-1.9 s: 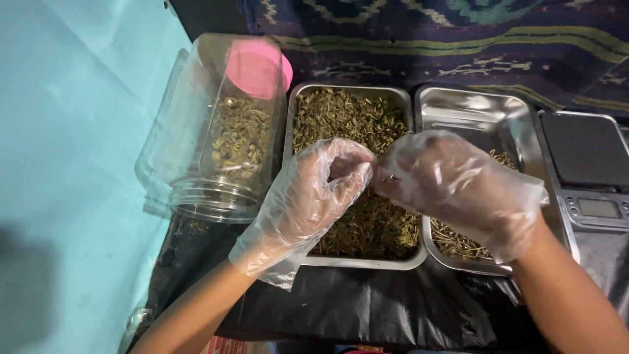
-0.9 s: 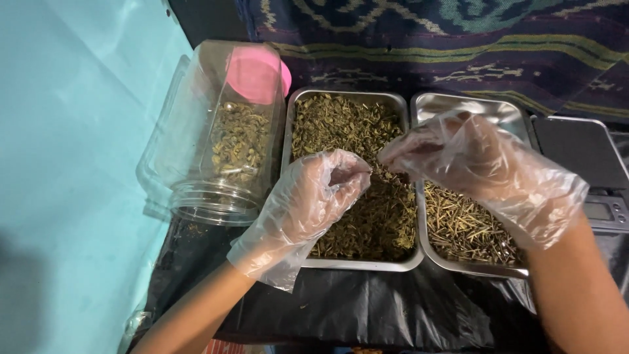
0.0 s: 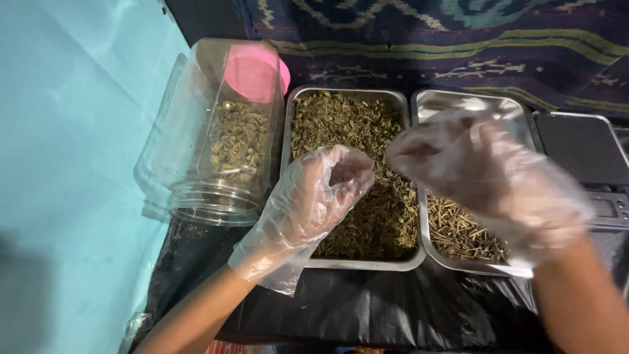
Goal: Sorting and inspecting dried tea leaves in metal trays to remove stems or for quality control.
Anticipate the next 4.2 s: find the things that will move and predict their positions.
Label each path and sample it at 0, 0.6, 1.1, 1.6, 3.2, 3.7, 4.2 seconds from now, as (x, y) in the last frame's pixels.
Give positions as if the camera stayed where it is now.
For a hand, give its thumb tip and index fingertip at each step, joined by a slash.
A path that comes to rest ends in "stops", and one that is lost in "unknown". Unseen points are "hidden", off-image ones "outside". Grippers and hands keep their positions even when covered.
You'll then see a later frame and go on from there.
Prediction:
small bunch of dried tea leaves: (371, 167) (368, 160) (365, 155) (375, 170) (367, 166) stops
left hand: (372, 180)/(373, 171) (365, 166)/(370, 159) (361, 160)/(365, 148) (362, 189)/(371, 179) (357, 169)/(366, 171) (366, 177)/(368, 165) (366, 177)/(367, 171)
right hand: (413, 165)/(405, 167) (421, 162)/(370, 163) (515, 109)/(412, 131) (450, 148)/(411, 137) (416, 143)/(432, 146) (382, 168)/(377, 174) (400, 148)/(397, 151)

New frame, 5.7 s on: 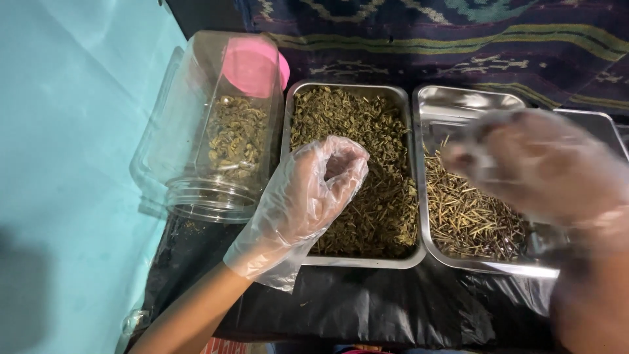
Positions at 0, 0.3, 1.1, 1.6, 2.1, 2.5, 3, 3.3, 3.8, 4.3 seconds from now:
small bunch of dried tea leaves: (366, 160) (367, 162) (354, 149) (359, 146) (357, 146) (359, 148) (376, 175) (384, 181) (368, 178) (369, 172)
left hand: (362, 176)/(369, 160) (365, 172)/(370, 163) (353, 153)/(354, 147) (355, 151)/(355, 144) (354, 150)/(356, 144) (356, 155)/(358, 145) (373, 184)/(377, 172) (386, 195)/(380, 183) (361, 188)/(365, 178) (357, 176)/(366, 172)
right hand: (461, 150)/(455, 149) (454, 188)/(443, 173) (363, 216)/(343, 169) (388, 163)/(389, 153) (518, 106)/(429, 130) (512, 124)/(399, 168) (518, 104)/(420, 144) (515, 104)/(405, 154) (518, 105)/(388, 149) (480, 191)/(403, 162)

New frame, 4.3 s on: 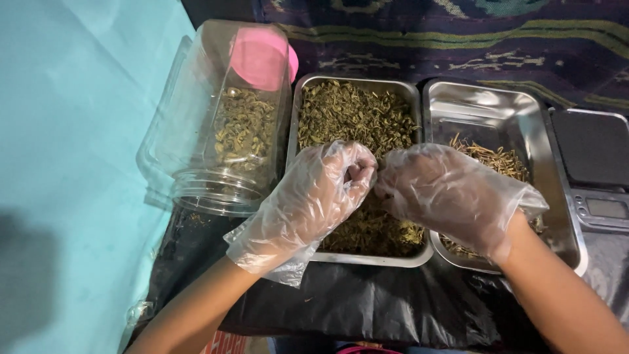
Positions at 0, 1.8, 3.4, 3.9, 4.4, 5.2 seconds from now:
small bunch of dried tea leaves: (375, 170) (365, 151) (370, 154) stops
left hand: (363, 174)/(372, 171) (360, 159)/(360, 151) (362, 164)/(362, 154) (365, 158)/(368, 150) (364, 158)/(369, 150) (367, 160)/(373, 154)
right hand: (490, 192)/(411, 161) (558, 191)/(569, 136) (418, 154)/(382, 158) (432, 141)/(389, 144) (460, 140)/(391, 148) (528, 141)/(455, 136)

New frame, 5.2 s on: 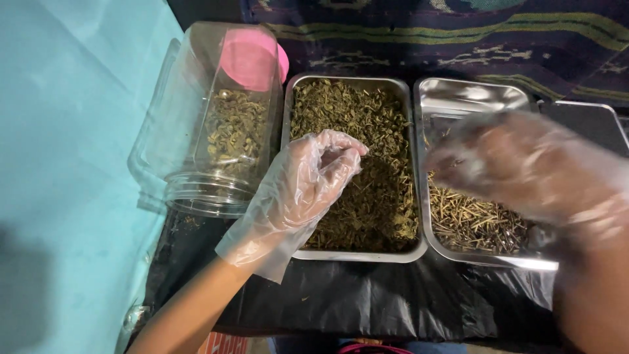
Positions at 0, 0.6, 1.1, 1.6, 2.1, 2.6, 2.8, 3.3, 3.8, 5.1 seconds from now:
small bunch of dried tea leaves: (363, 152) (368, 154) (390, 177) (372, 162) (376, 170) (384, 178) (384, 189) (316, 234) (226, 193) hidden
left hand: (358, 159)/(364, 152) (365, 168)/(368, 157) (379, 188)/(385, 185) (363, 165)/(365, 155) (363, 170)/(372, 170) (374, 182)/(380, 171) (382, 192)/(388, 179) (309, 241)/(305, 232) (224, 202)/(216, 201) (376, 215)/(379, 210)
right hand: (516, 136)/(445, 132) (451, 141)/(416, 134) (484, 167)/(410, 176) (452, 171)/(445, 169) (427, 171)/(429, 172) (402, 194)/(406, 173) (403, 193)/(393, 188) (486, 181)/(433, 168) (456, 199)/(431, 180) (433, 209)/(412, 211)

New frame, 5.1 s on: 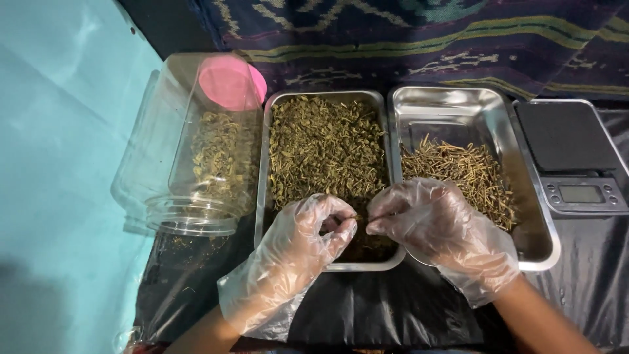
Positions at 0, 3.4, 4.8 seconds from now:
dried tea sprig: (361, 217) (326, 237) hidden
left hand: (350, 224)/(354, 219) (323, 253)/(319, 237) (314, 212)/(329, 200)
right hand: (400, 216)/(383, 219) (373, 224)/(366, 207) (372, 182)/(349, 180)

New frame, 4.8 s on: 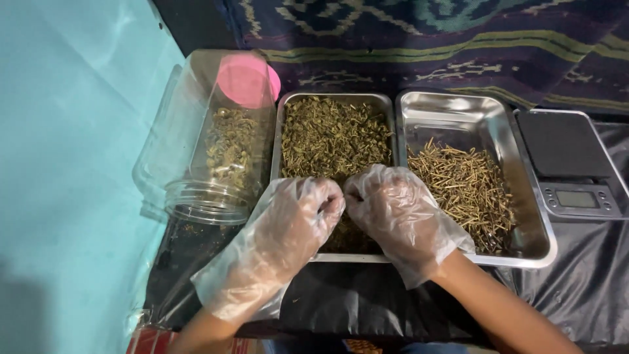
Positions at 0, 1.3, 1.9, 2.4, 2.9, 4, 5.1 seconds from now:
left hand: (322, 209)/(338, 197) (328, 203)/(331, 204) (323, 203)/(326, 205) (329, 204)/(331, 202) (343, 207)/(327, 212) (325, 207)/(327, 201) (316, 195)/(321, 189)
right hand: (379, 183)/(358, 180) (489, 112)/(433, 150) (456, 156)/(447, 152) (414, 166)/(371, 164) (401, 164)/(360, 150) (361, 189)/(358, 188) (344, 198)/(333, 185)

